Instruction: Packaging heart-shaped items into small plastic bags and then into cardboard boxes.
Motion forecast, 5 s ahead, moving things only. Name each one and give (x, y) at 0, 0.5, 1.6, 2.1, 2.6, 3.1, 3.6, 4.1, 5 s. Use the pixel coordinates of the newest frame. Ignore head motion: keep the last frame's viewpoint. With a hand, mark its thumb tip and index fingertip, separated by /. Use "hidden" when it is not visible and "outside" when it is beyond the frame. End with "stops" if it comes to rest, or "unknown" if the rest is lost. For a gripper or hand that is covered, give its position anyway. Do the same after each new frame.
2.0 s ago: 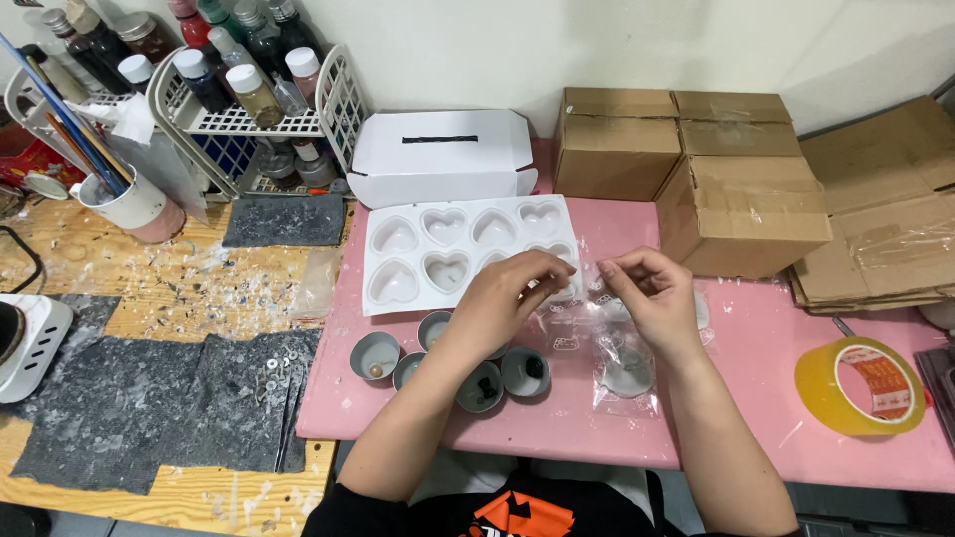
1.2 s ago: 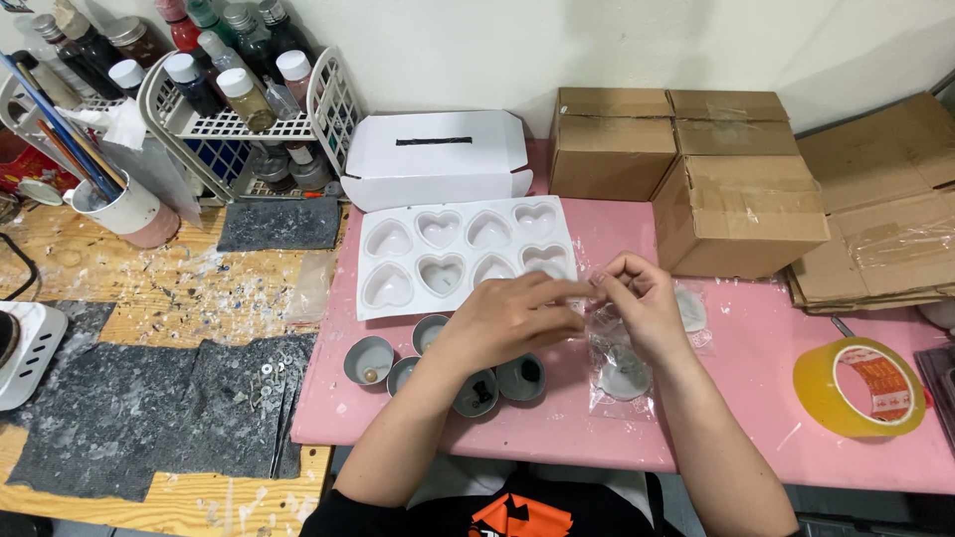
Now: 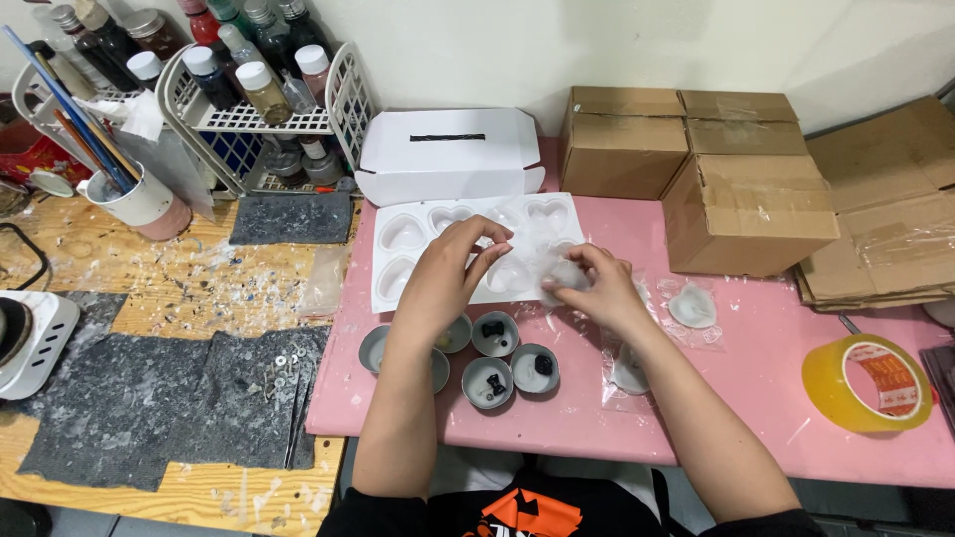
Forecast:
small clear plastic bag: (530, 251) (579, 311) (590, 310) (593, 306) (593, 310) (593, 311) (593, 305) (589, 285) (580, 287)
gray heart with a pearl: (564, 277) (655, 246) (625, 277) (619, 293) (613, 302) (608, 310) (611, 305) (605, 283) (591, 292)
left hand: (509, 247)/(499, 237) (564, 304)/(565, 280) (584, 321)/(586, 309) (583, 332)/(584, 317) (582, 338)/(586, 324) (586, 340)/(587, 328) (588, 338)/(585, 326) (579, 271)/(589, 258) (579, 260)/(588, 253)
right hand: (547, 287)/(564, 261) (667, 241)/(670, 212) (629, 294)/(628, 265) (622, 312)/(611, 281) (608, 322)/(606, 288) (610, 331)/(607, 304) (608, 329)/(599, 300) (612, 302)/(616, 272) (595, 312)/(592, 280)

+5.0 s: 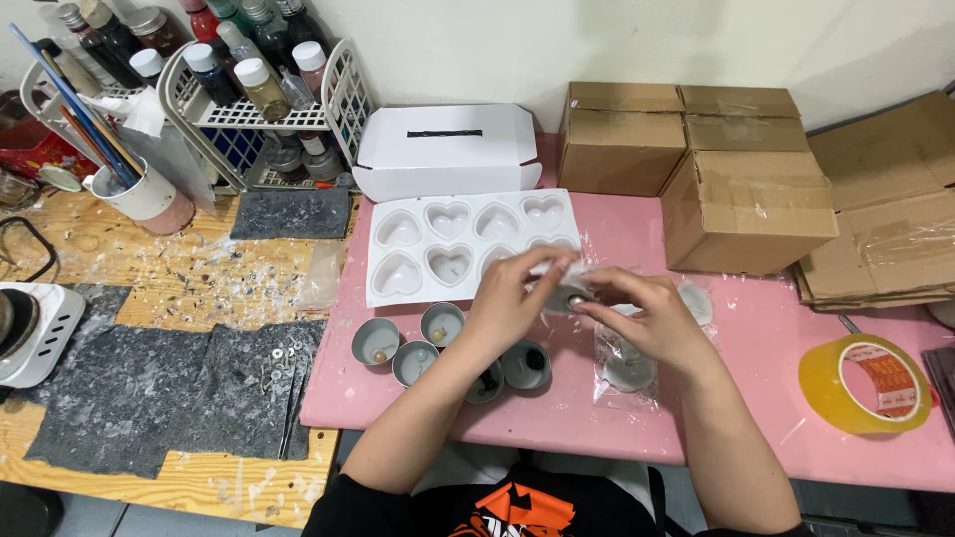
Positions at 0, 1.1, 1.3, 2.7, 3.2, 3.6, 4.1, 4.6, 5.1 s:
small clear plastic bag: (567, 291) (556, 259) (556, 256) (564, 264) (569, 273) (573, 305) (578, 330) (596, 296) (599, 294)
gray heart with a pearl: (569, 297) (560, 264) (562, 261) (568, 267) (573, 268) (585, 287) (584, 317) (598, 297) (596, 300)
left hand: (565, 263)/(576, 256) (559, 267)/(544, 271) (567, 273)/(547, 274) (572, 281)/(557, 273) (571, 290)/(563, 260) (578, 303)/(573, 288) (586, 311)/(593, 294) (583, 297)/(605, 268) (590, 301)/(592, 280)
right hand: (583, 315)/(581, 283) (577, 286)/(580, 264) (582, 282)/(585, 256) (587, 281)/(585, 268) (591, 278)/(591, 261) (600, 293)/(592, 274) (621, 296)/(610, 289) (623, 282)/(619, 265) (629, 272)/(631, 257)

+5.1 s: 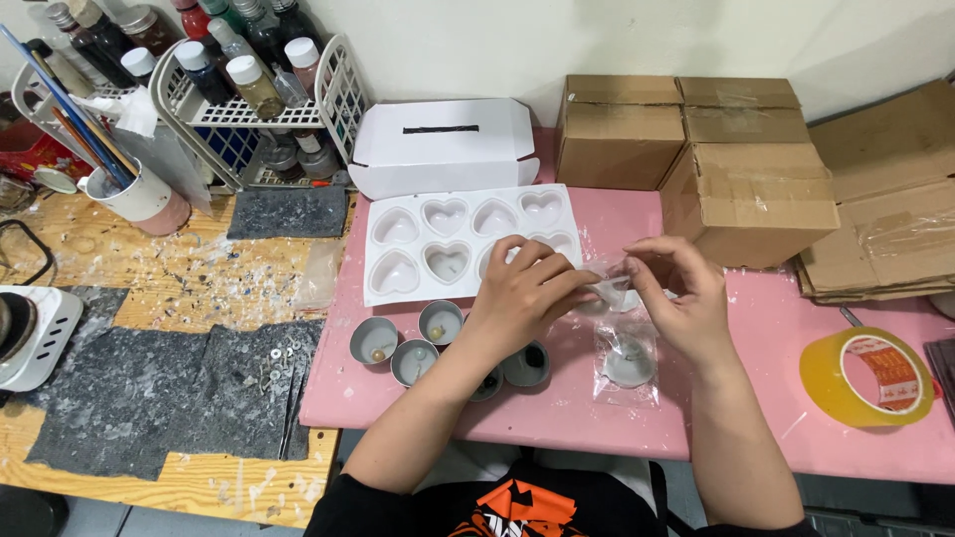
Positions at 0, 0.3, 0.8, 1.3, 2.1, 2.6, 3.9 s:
small clear plastic bag: (600, 289) (601, 288) (577, 288) (584, 298) (580, 294) (575, 294) (707, 366)
gray heart with a pearl: (597, 295) (598, 294) (572, 297) (585, 305) (575, 290) (571, 295) (707, 371)
left hand: (591, 296)/(593, 275) (585, 281)/(566, 245) (560, 255)/(566, 253) (564, 260)/(571, 249) (574, 270)/(575, 259) (564, 264)/(559, 247) (629, 356)/(645, 334)
right hand: (631, 267)/(632, 252) (627, 264)/(626, 253) (609, 279)/(603, 237) (617, 259)/(608, 254) (600, 272)/(601, 264) (603, 268)/(607, 249) (740, 385)/(744, 363)

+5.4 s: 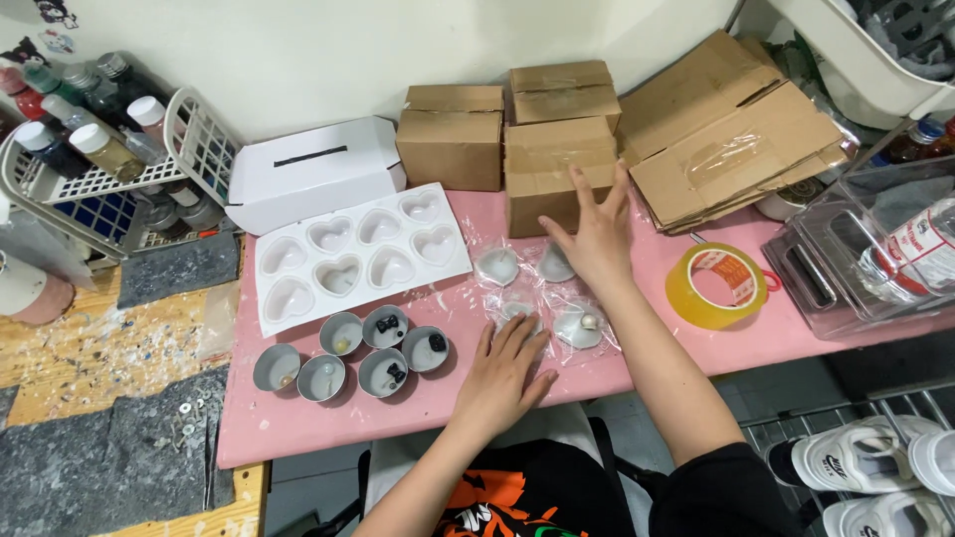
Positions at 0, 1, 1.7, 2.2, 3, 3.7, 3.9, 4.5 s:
white cardboard box with black stripe: (315, 175) (315, 175) (309, 176) (303, 176) (298, 176) (345, 161) (346, 163) (321, 156)
left hand: (551, 378)/(542, 333) (503, 182)/(487, 160) (233, 226)/(197, 208) (262, 241)/(199, 201) (220, 169)/(173, 183) (290, 166)/(293, 173) (298, 168)/(280, 160) (306, 168)/(284, 174)
right hand: (543, 225)/(575, 164) (563, 217)/(605, 165) (383, 231)/(376, 201) (353, 208)/(354, 160) (345, 142)/(365, 143) (357, 182)/(356, 163) (355, 178)/(352, 155) (325, 125)/(322, 140)

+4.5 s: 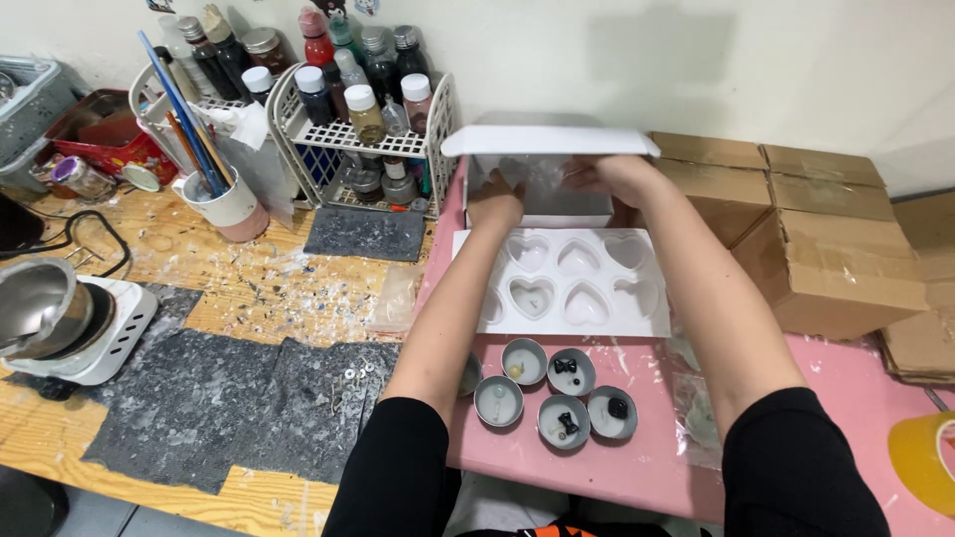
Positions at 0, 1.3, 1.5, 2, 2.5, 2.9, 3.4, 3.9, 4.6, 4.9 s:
white cardboard box with black stripe: (546, 176) (534, 195) stops
small clear plastic bag: (540, 175) (695, 221) (691, 260) (621, 256) (584, 307) (742, 283) (705, 313) stops
left hand: (521, 181)/(494, 178) (544, 248)/(515, 235) (611, 272)/(596, 261) (569, 262)/(567, 251) (548, 292)/(554, 280) (549, 317)/(545, 302) (498, 313)/(470, 287) (483, 298)/(454, 275) (537, 315)/(524, 325) (531, 306)/(517, 322)
right hand: (578, 153)/(564, 164) (725, 223)/(712, 217) (721, 290)/(717, 285) (687, 306)/(679, 301) (601, 307)/(594, 286) (736, 290)/(742, 279) (703, 321)/(739, 294) (551, 341)/(547, 321) (547, 314)/(552, 308) (544, 306)/(544, 301)

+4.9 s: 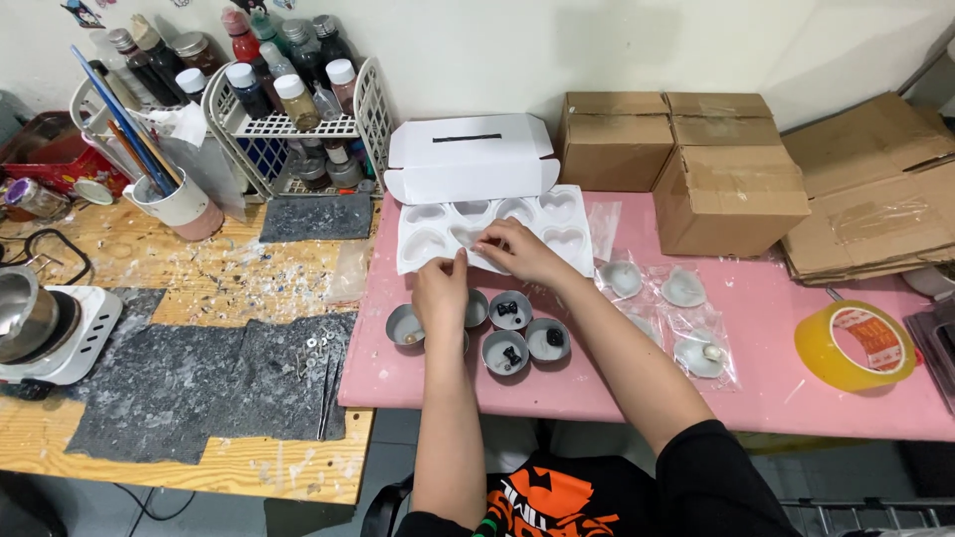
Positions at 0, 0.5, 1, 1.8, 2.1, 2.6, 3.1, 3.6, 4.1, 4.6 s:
gray heart-shaped piece: (467, 239) (467, 239) (475, 231) (468, 236) (477, 221) (552, 212) (576, 255) (592, 253) (591, 244) (591, 244)
small clear plastic bag: (604, 228) (604, 228) (604, 228) (604, 228) (604, 228) (604, 228) (604, 228) (629, 222) (618, 188) (613, 253)
left hand: (463, 250)/(456, 269) (465, 245)/(458, 260) (459, 254)/(455, 267) (462, 254)/(454, 267) (462, 259)/(453, 273) (458, 259)/(449, 275) (561, 278)/(560, 259) (580, 293)/(581, 267) (583, 235)/(584, 213) (586, 257)/(582, 257)
right hand: (477, 251)/(478, 247) (476, 244)/(477, 248) (471, 255)/(475, 214) (478, 237)/(478, 232) (490, 215)/(488, 212) (566, 211)/(565, 207) (588, 274)/(588, 267) (631, 240)/(634, 217) (634, 255)/(643, 217) (633, 256)/(639, 216)

